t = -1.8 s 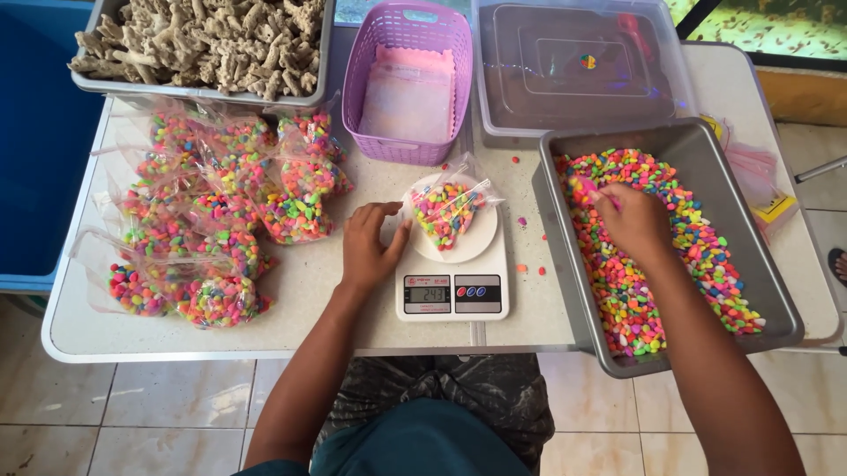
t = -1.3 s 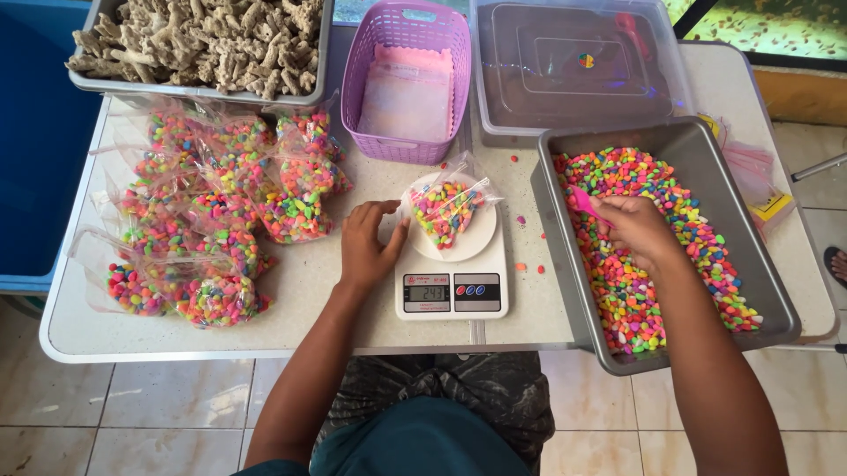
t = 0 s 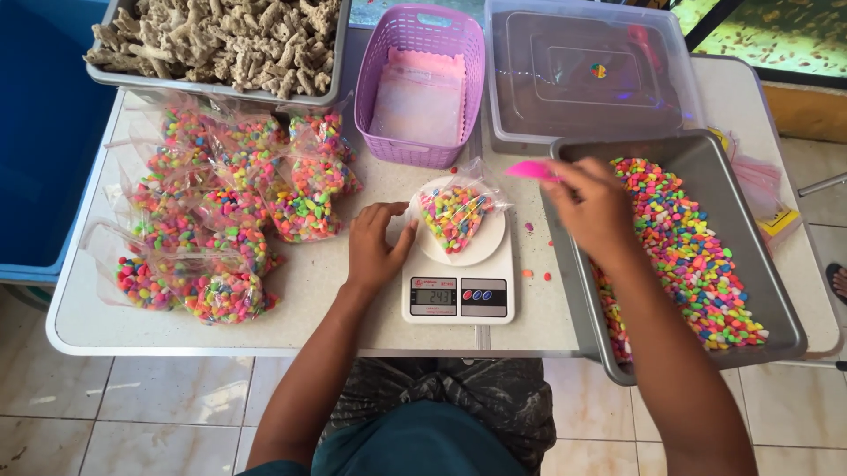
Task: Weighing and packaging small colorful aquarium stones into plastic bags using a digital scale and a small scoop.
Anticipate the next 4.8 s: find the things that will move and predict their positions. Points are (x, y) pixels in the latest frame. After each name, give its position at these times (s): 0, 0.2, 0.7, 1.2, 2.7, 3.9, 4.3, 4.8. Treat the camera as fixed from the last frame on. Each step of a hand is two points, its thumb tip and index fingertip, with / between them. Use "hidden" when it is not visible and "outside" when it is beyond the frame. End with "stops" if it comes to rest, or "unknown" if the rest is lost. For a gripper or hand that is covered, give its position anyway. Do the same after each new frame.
small pink plastic scoop: (535, 171) (608, 173) (615, 206) (604, 224) (548, 173) (689, 167) (669, 180) (625, 204)
right hand: (546, 188)/(545, 166) (622, 177)/(629, 171) (629, 206)/(640, 218) (599, 232)/(596, 220) (559, 175)/(558, 164) (692, 177)/(705, 171) (671, 189)/(680, 176) (616, 218)/(612, 197)

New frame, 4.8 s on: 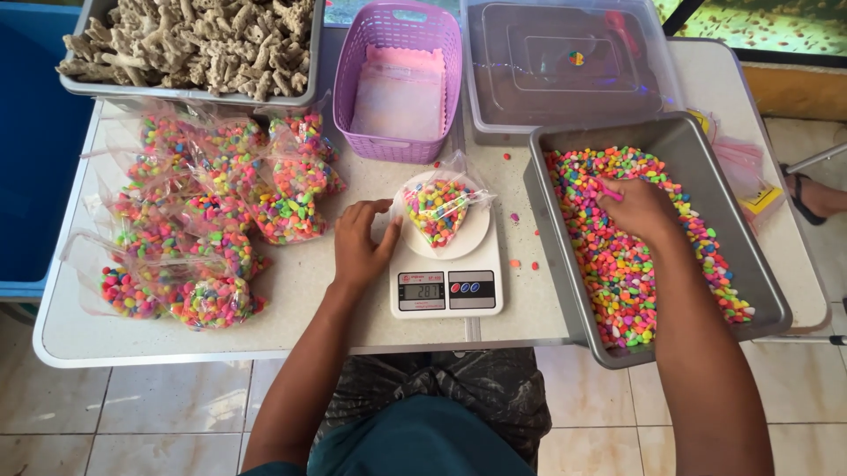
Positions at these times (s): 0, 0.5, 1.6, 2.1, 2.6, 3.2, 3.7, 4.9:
small pink plastic scoop: (607, 192) (606, 186) (488, 171) (453, 197) (512, 160) (612, 173) (588, 198) (476, 182)
right hand: (599, 205)/(595, 185) (612, 193)/(610, 187) (503, 184)/(486, 157) (485, 198)/(463, 188) (534, 177)/(525, 154) (617, 178)/(622, 168) (593, 197)/(591, 188) (494, 203)/(477, 178)

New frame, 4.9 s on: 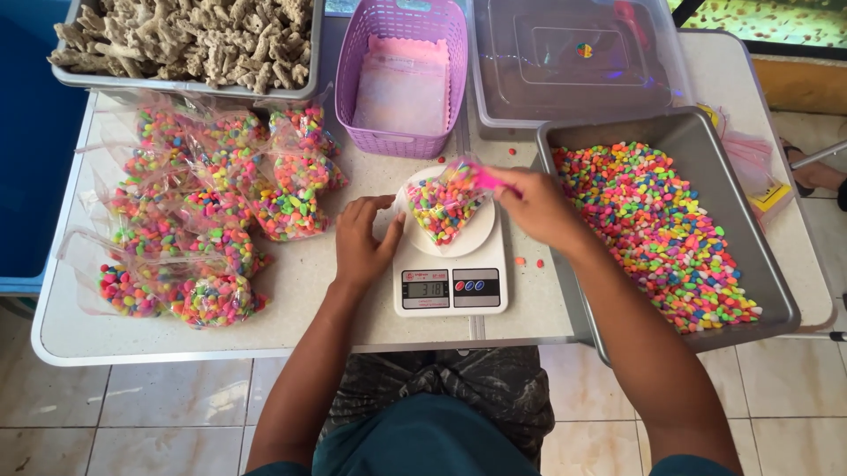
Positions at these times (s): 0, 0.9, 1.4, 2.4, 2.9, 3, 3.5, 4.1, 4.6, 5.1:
small pink plastic scoop: (480, 178) (509, 157) (620, 175) (584, 208) (615, 175) (605, 171) (504, 172) (488, 184) (474, 172) (617, 163)
right hand: (500, 199)/(482, 174) (541, 174)/(524, 152) (638, 177)/(635, 174) (594, 216)/(585, 208) (624, 173)/(606, 162) (619, 168)/(608, 153) (524, 199)/(509, 166) (508, 199)/(490, 171) (508, 189)/(483, 171) (635, 162)/(632, 150)

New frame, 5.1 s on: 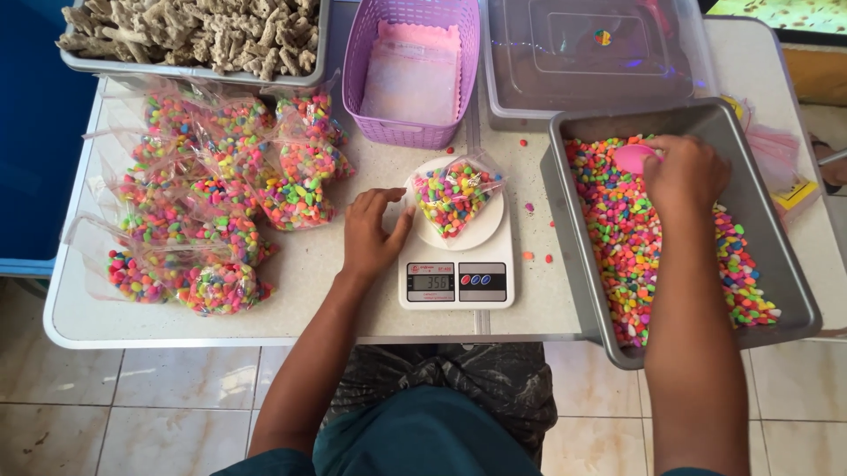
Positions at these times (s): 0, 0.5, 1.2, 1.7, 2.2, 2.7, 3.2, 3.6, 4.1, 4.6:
small pink plastic scoop: (633, 159) (613, 184) (600, 206) (597, 173) (500, 171) (481, 171) (488, 163) (491, 165) (607, 147) (601, 190)
right hand: (651, 158)/(650, 145) (634, 178)/(610, 180) (603, 208)/(591, 204) (605, 173)/(602, 160) (516, 182)/(508, 161) (507, 187)/(490, 164) (522, 178)/(501, 159) (524, 178)/(503, 161) (622, 153)/(619, 137) (614, 193)/(602, 182)

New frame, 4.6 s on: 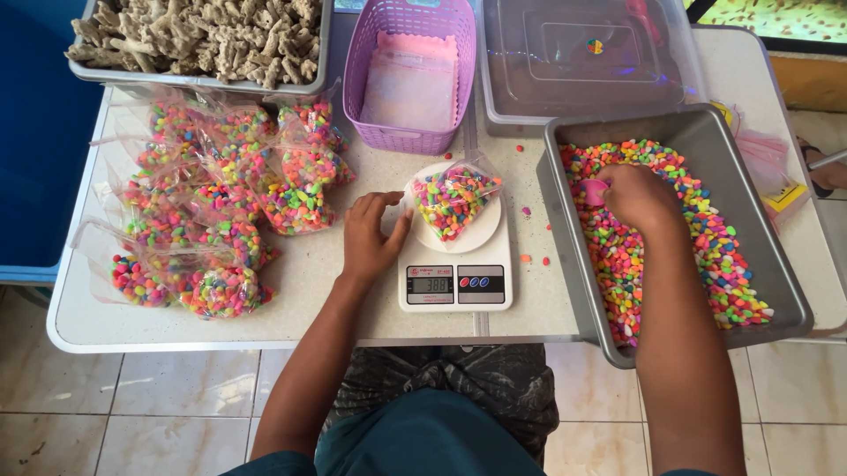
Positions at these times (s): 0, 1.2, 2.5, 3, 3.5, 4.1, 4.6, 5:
small pink plastic scoop: (596, 192) (597, 171) (505, 154) (612, 189) (608, 185) (602, 178) stops
left hand: (409, 212)/(402, 195) (407, 212)/(399, 201) (408, 211)/(401, 196) (408, 213)/(401, 202) (407, 211)/(399, 195) (410, 183)/(404, 173) (486, 146)/(473, 134) (467, 151)/(461, 147)
right hand: (608, 194)/(596, 184) (606, 172)/(600, 165) (534, 166)/(513, 143) (635, 187)/(622, 184) (576, 169)/(566, 150) (500, 180)/(512, 161) (499, 184)/(500, 178) (498, 190)/(498, 161)

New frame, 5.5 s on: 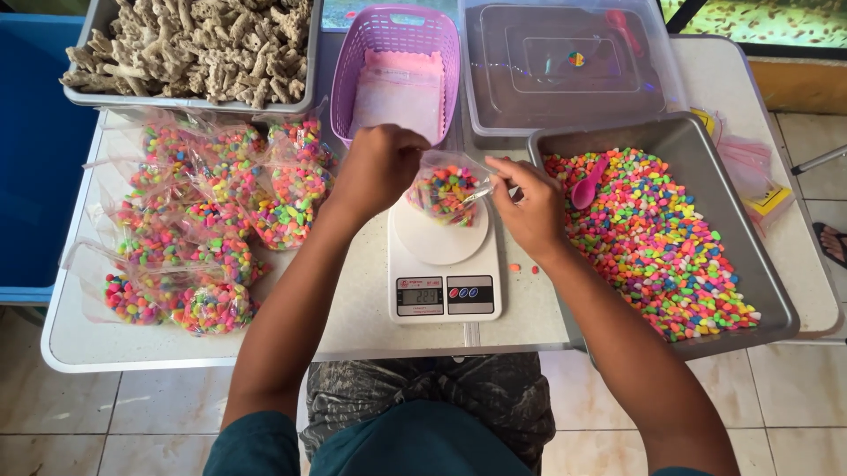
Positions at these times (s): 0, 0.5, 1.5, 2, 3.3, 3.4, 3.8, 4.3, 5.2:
left hand: (414, 151)/(428, 147) (450, 165)/(437, 155) (423, 171)/(432, 163) (418, 177)/(431, 167) (416, 178)/(426, 178) (421, 176)/(421, 158) (421, 183)/(432, 181) (439, 220)/(421, 163) (429, 235)/(413, 155)
right hand: (497, 177)/(486, 158) (489, 181)/(477, 168) (494, 182)/(489, 179) (493, 183)/(488, 184) (495, 182)/(492, 192) (494, 182)/(493, 190) (499, 183)/(491, 188) (502, 183)/(493, 166) (521, 187)/(496, 152)

